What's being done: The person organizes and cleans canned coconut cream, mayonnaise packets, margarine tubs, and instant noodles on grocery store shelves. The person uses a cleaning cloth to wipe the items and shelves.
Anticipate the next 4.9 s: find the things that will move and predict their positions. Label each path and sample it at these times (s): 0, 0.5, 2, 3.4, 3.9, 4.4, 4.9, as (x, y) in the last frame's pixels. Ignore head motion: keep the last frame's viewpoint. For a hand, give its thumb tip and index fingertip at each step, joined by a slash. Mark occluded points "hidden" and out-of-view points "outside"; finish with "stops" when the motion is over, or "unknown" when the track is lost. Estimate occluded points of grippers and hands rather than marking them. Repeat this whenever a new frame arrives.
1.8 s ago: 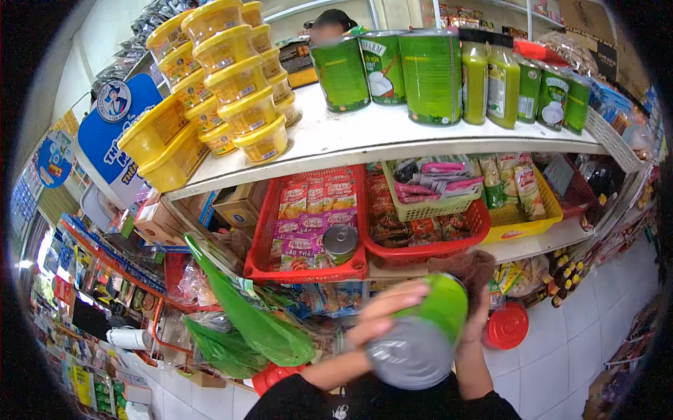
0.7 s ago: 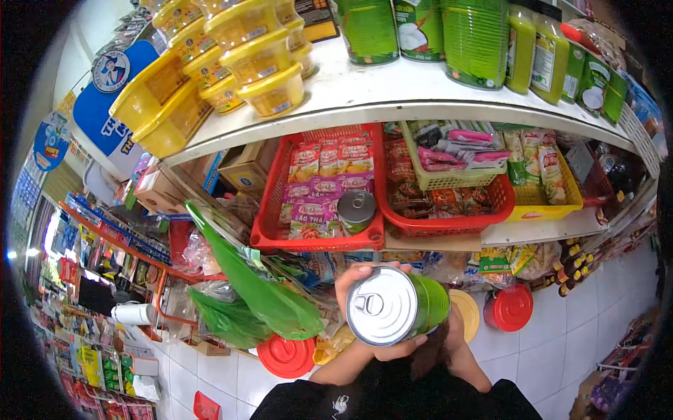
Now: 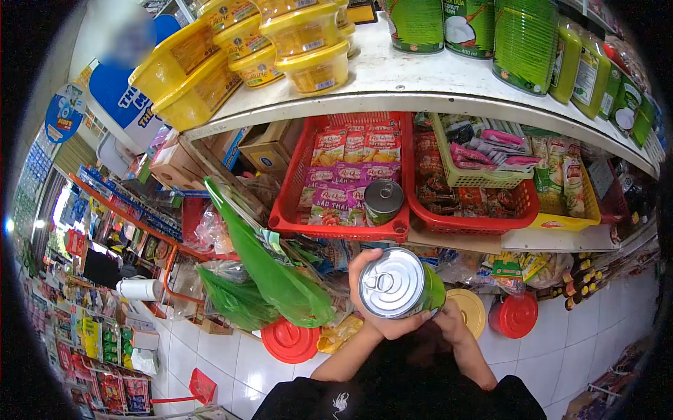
green coconut cream can: (402, 286) (405, 276) (427, 290) (417, 366) (426, 345) (439, 288) (413, 305)
brown cleaning cloth: (426, 338) (421, 338) (464, 297) hidden (450, 324) (471, 279) (451, 256)
left hand: (426, 308)/(374, 249) (427, 301)/(375, 229) (433, 310)/(396, 235) (440, 332)/(439, 330) (458, 290)/(455, 288) (452, 303)/(411, 259) (382, 326)/(402, 268)
right hand: (430, 309)/(418, 299) (418, 320)/(412, 313) (455, 309)/(462, 286) (446, 318)/(421, 309) (449, 338)/(431, 329) (453, 303)/(462, 266) (468, 314)/(442, 260)

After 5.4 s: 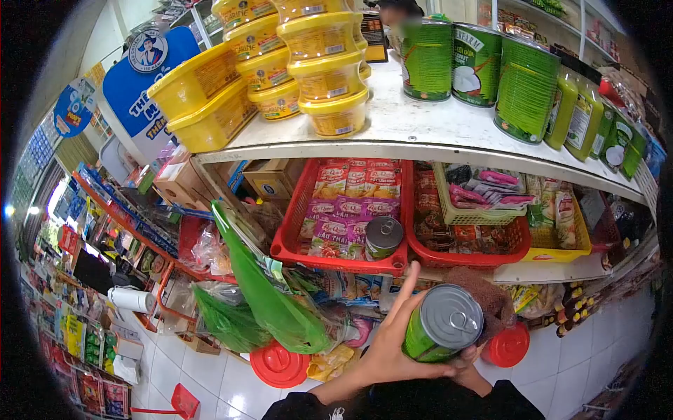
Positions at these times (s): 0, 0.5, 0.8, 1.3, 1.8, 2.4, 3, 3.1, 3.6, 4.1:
green coconut cream can: (443, 323) (403, 312) (367, 296) (323, 229) (346, 222) (339, 237) stops
green coconut cream can: (427, 60) (427, 60) (427, 60) (427, 60) (427, 60) (427, 60) (435, 56) (449, 59) (430, 324) (412, 337)
brown cleaning cloth: (487, 302) (433, 326) (413, 333) (408, 340) (410, 344) (421, 345) (414, 351) (407, 354) (418, 361) (437, 375)
left hand: (449, 357)/(434, 282) (432, 337)/(391, 279) (393, 305)/(343, 288) (329, 223)/(304, 218) (364, 225)/(327, 213) (383, 232)/(376, 236) (465, 54)/(429, 18) (471, 64)/(436, 28) (449, 369)/(374, 372) (429, 363)/(387, 315)
right hand: (468, 338)/(459, 295) (441, 298)/(405, 302) (420, 317)/(406, 309) (410, 325)/(402, 325) (412, 329)/(405, 331) (428, 329)/(421, 329) (417, 337)/(412, 337) (409, 337)/(404, 338) (414, 316)/(410, 312) (435, 333)/(430, 328)

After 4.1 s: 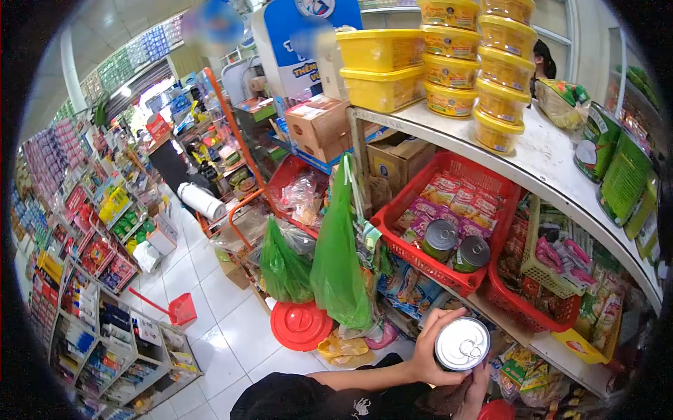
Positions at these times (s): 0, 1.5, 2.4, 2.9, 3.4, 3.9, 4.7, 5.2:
green coconut cream can: (461, 345) (486, 347) (399, 314) (391, 281) (378, 287) (349, 291) (322, 280) (370, 267)
brown cleaning cloth: (447, 397) (506, 347) (426, 264) (424, 308) (417, 292) (378, 283) (339, 325) (386, 323)
left hand: (467, 371)/(462, 311) (493, 367)/(492, 313) (399, 331)/(410, 270) (373, 280)/(409, 239) (360, 277)/(359, 240) (361, 328)/(353, 257) (318, 285)/(332, 261) (381, 289)/(358, 230)
right hand: (470, 358)/(467, 352) (505, 353)/(498, 346) (449, 288)/(427, 269) (423, 307)/(420, 287) (405, 308)/(416, 275) (381, 300)/(387, 262) (348, 304)/(342, 276) (396, 296)/(395, 289)

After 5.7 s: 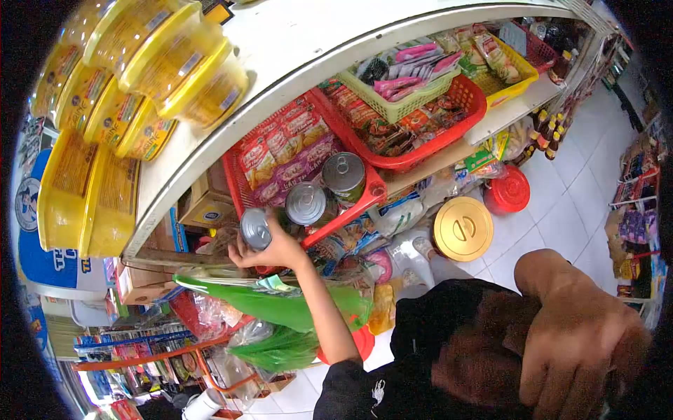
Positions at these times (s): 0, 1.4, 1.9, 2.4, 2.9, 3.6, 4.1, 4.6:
green coconut cream can: outside outside outside outside (382, 42) (411, 336) (441, 368) (435, 350)
brown cleaning cloth: (486, 355) (502, 155) (435, 210) (430, 228) (429, 254) hidden hidden hidden
left hand: (269, 211)/(232, 243) outside outside outside (425, 53)/(367, 5) (443, 382)/(372, 377) (467, 409)/(410, 407) (460, 393)/(406, 383)
right hand: outside (525, 108)/(515, 113) (415, 183)/(410, 190) (420, 213)/(415, 224) (422, 225)/(404, 242) unknown

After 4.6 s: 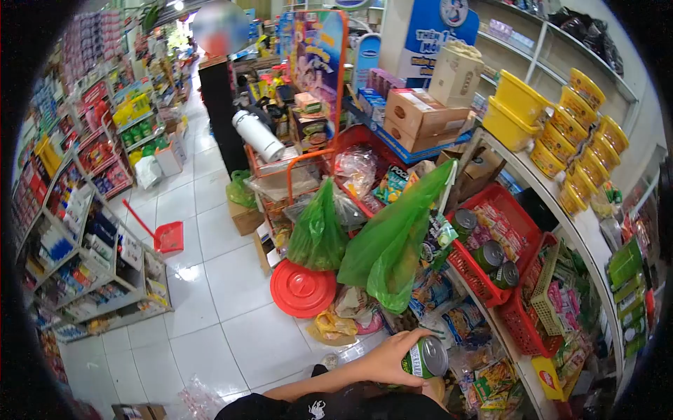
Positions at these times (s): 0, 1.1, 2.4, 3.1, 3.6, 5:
green coconut cream can: (424, 358) (537, 330) (545, 258) (546, 260) (535, 266) hidden
green coconut cream can: (625, 265) (625, 265) (625, 265) (625, 265) (625, 265) (598, 286)
brown cleaning cloth: hidden (498, 365) (523, 355) (522, 358) (519, 359) (525, 369)
left hand: (424, 381)/(431, 334) (519, 356)/(527, 317) (536, 270)/(530, 236) (533, 270)/(527, 238) (522, 275)/(526, 261) (616, 292)/(626, 268)

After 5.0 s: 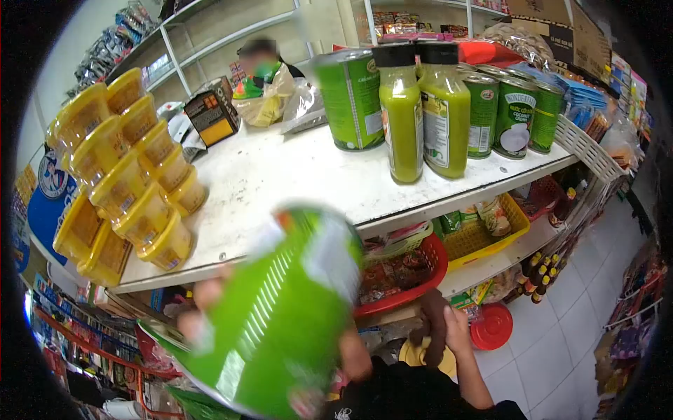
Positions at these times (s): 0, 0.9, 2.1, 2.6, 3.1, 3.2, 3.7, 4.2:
green coconut cream can: (279, 315) (361, 367) (351, 323) (357, 305) (344, 298) (354, 307) (348, 319) (335, 316)
brown cleaning cloth: (431, 327) hidden (387, 296) (376, 342) (374, 299) (379, 296) (378, 306) (366, 310)
left hand: (316, 287)/(272, 203) (352, 368)/(315, 344) (357, 350)/(322, 297) (347, 322)/(302, 276) (352, 305)/(310, 272) (359, 319)/(327, 277) (316, 337)/(327, 288) (358, 330)/(310, 282)
right hand: (445, 307)/(436, 311) (352, 328)/(337, 326) (393, 327)/(393, 305) (358, 350)/(360, 298) (352, 339)/(365, 320) (371, 331)/(374, 307) (362, 354)/(368, 286) (363, 353)/(364, 303)

